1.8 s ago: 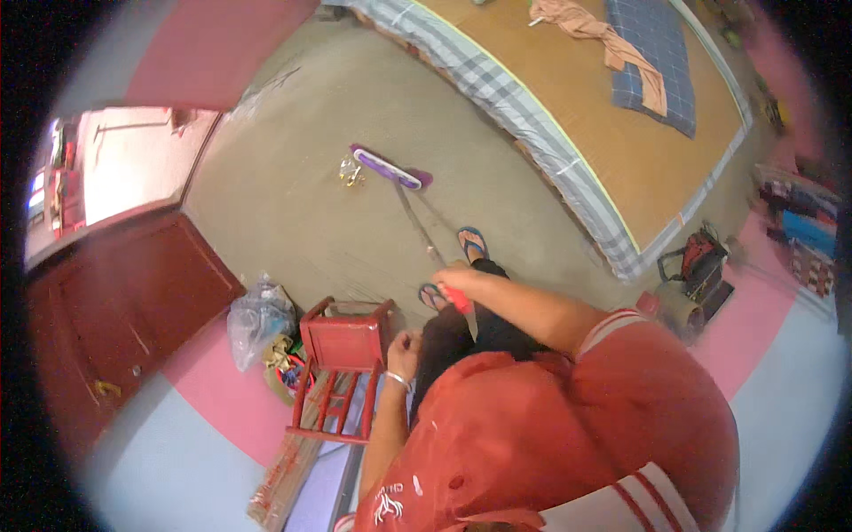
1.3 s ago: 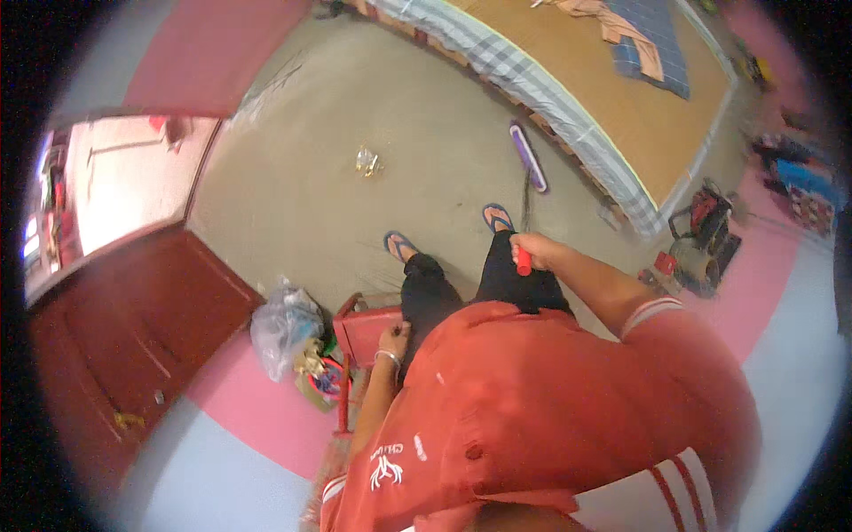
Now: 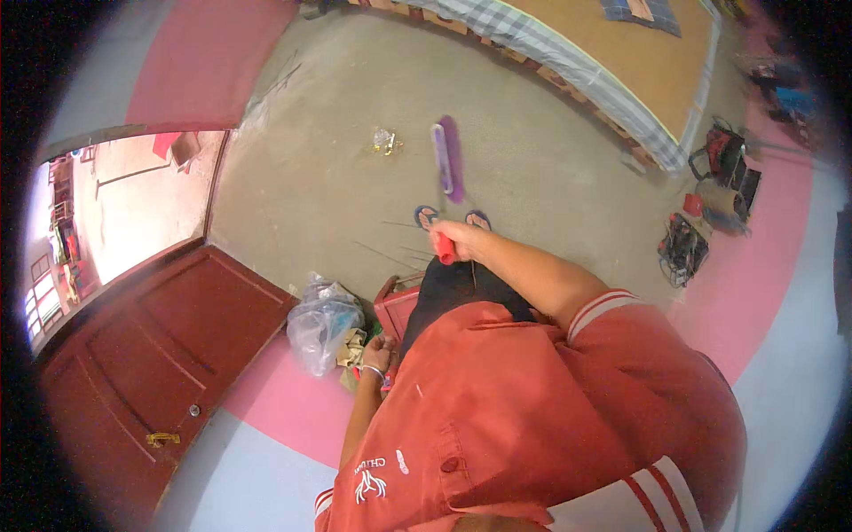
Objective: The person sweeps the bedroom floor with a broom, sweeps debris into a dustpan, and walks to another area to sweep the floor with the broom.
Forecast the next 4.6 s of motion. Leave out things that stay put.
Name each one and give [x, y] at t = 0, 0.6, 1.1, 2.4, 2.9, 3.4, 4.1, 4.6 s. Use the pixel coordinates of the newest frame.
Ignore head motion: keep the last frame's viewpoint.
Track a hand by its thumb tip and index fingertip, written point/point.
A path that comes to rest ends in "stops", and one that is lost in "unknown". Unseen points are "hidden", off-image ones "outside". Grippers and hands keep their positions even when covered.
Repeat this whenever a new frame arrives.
purple broom with red grip: [443, 193] [355, 217] [364, 248] [351, 230] [308, 270] [229, 247] [195, 213] [157, 191]
left hand: [392, 338]/[394, 341] [384, 301]/[386, 303] [439, 323]/[444, 324] [495, 305]/[503, 302] [418, 295]/[429, 295] [287, 281]/[293, 280] [242, 303]/[248, 305] [160, 242]/[163, 243]
right hand: [433, 233]/[437, 233] [398, 248]/[407, 244] [375, 234]/[383, 235] [373, 205]/[373, 202] [314, 245]/[315, 243] [242, 229]/[244, 226] [204, 205]/[207, 208] [160, 186]/[164, 187]

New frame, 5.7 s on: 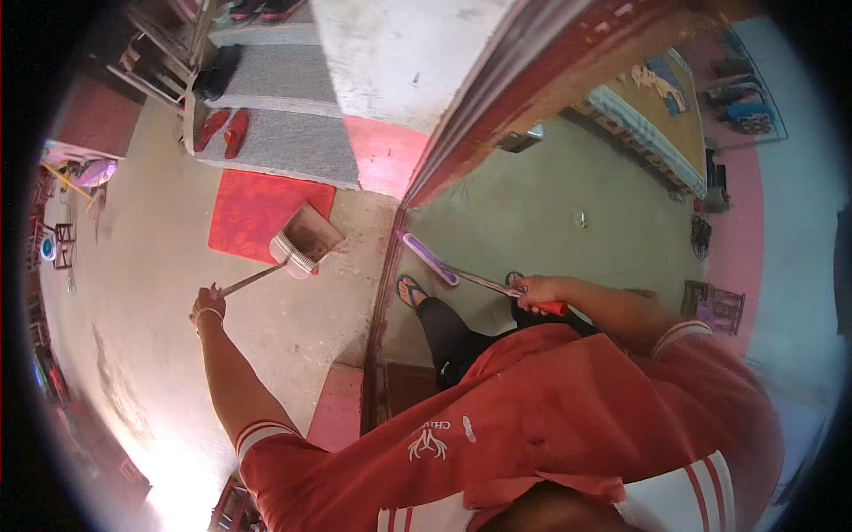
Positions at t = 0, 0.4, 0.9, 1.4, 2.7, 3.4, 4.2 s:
purple broom with red grip: [469, 277] [518, 258] [569, 222] [552, 195] [656, 240] [662, 242] [656, 213]
pink long-handled dustpan: [306, 242] [315, 268] [398, 290] [461, 266] [537, 233] [551, 228] [547, 237]
left hand: [221, 294]/[211, 293] [279, 318]/[260, 313] [419, 357]/[398, 362] [490, 312]/[474, 316] [621, 241]/[611, 237] [639, 236]/[632, 227] [629, 253]/[619, 249]
right hand: [523, 306]/[521, 303] [560, 280]/[559, 283] [582, 248]/[584, 252] [564, 218]/[566, 222] [660, 272]/[658, 275] [658, 269]/[657, 269] [665, 253]/[663, 250]

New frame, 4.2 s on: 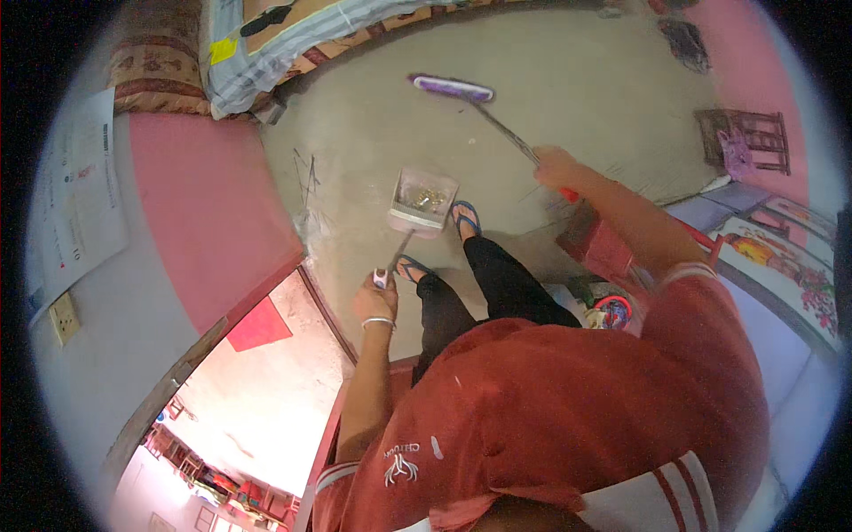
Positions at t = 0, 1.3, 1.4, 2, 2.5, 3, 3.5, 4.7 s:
purple broom with red grip: [489, 116] [427, 261] [424, 275] [413, 214] [453, 253] [428, 292] [423, 273] [442, 298]
pink long-handled dustpan: [422, 203] [386, 263] [382, 269] [388, 264] [387, 286] [375, 309] [365, 323] [366, 327]
left hand: [390, 277]/[379, 275] [362, 307]/[355, 300] [359, 312]/[352, 304] [365, 330]/[358, 328] [350, 348]/[343, 342] [354, 354]/[348, 347] [344, 377]/[338, 371] [347, 390]/[337, 382]
right hand: [543, 168]/[541, 161] [476, 306]/[473, 299] [484, 321]/[477, 307] [446, 247]/[451, 241] [514, 316]/[509, 297] [449, 327]/[453, 329] [482, 323]/[485, 301] [451, 337]/[457, 342]

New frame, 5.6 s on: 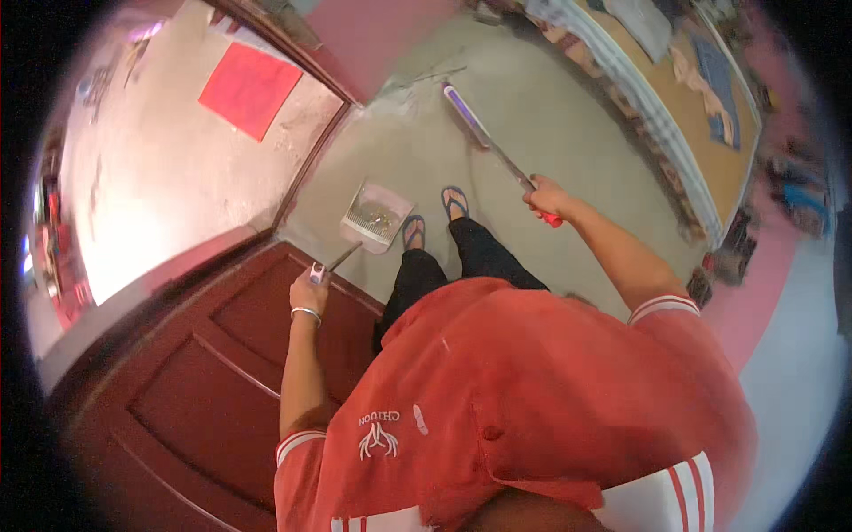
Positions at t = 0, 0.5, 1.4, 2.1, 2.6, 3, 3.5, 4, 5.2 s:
purple broom with red grip: [495, 150] [448, 143] [431, 216] [418, 230] [411, 286] [425, 249] [376, 265] [331, 194] [438, 249]
pink long-handled dustpan: [375, 217] [381, 227] [385, 273] [381, 282] [379, 295] [383, 302] [384, 306] [418, 289] [473, 300]
left hand: [327, 274]/[320, 272] [363, 293]/[355, 288] [384, 323]/[376, 318] [381, 343]/[375, 341] [373, 341]/[367, 339] [383, 350]/[377, 349] [384, 353]/[376, 352] [463, 352]/[464, 358] [509, 332]/[507, 336]
right hand: [532, 197]/[531, 191] [490, 189]/[489, 180] [461, 247]/[462, 238] [465, 256]/[457, 245] [463, 296]/[452, 286] [461, 273]/[463, 268] [440, 251]/[434, 243] [369, 182]/[373, 177] [495, 227]/[484, 220]

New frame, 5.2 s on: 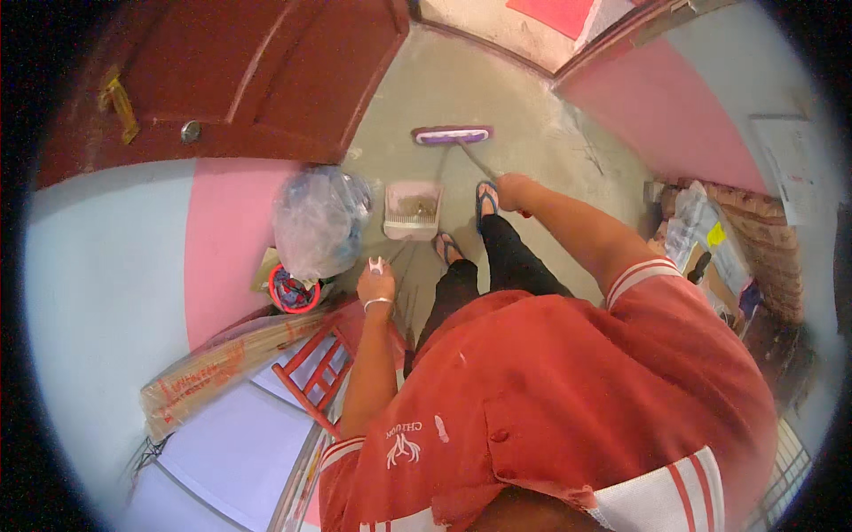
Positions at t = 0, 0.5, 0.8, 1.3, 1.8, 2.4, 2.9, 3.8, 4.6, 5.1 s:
purple broom with red grip: [469, 156] [480, 198] [472, 140] [521, 28] outside outside outside outside outside outside
pink long-handled dustpan: [413, 211] [426, 205] [489, 171] [552, 86] [567, 58] outside outside outside outside outside
left hand: [388, 263]/[378, 264] [397, 232]/[392, 241] [456, 150]/[447, 157] [515, 58]/[501, 50] outside outside outside outside outside outside
right hand: [508, 206]/[509, 196] [527, 254]/[527, 247] [469, 183]/[475, 200] [529, 67]/[527, 85] [794, 107]/[812, 128] [673, 85]/[669, 83] outside outside outside outside

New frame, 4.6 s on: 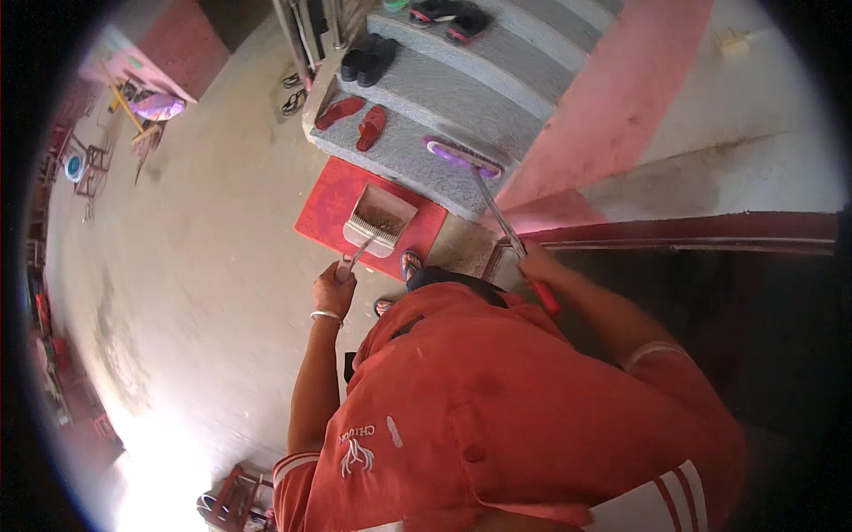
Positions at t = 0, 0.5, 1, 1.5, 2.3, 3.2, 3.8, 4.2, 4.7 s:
purple broom with red grip: [489, 201] [484, 219] [464, 212] [448, 202] [310, 240] [206, 229] [169, 218] [149, 214] [124, 294]
pink long-handled dustpan: [378, 222] [420, 212] [403, 210] [366, 234] [246, 286] [205, 291] [197, 309] [170, 341] [142, 377]
left hand: [350, 276]/[346, 268] [401, 247]/[395, 241] [382, 238]/[376, 238] [346, 249]/[346, 247] [248, 326]/[249, 326] [218, 341]/[224, 353] [212, 344]/[216, 353] [183, 381]/[188, 387] [156, 405]/[162, 410]
right hand: [520, 265]/[517, 258] [525, 267]/[522, 262] [487, 250]/[487, 247] [486, 264]/[488, 257] [343, 251]/[352, 255] [215, 239]/[218, 239] [198, 191]/[198, 189] [155, 220]/[155, 216] [128, 290]/[128, 289]

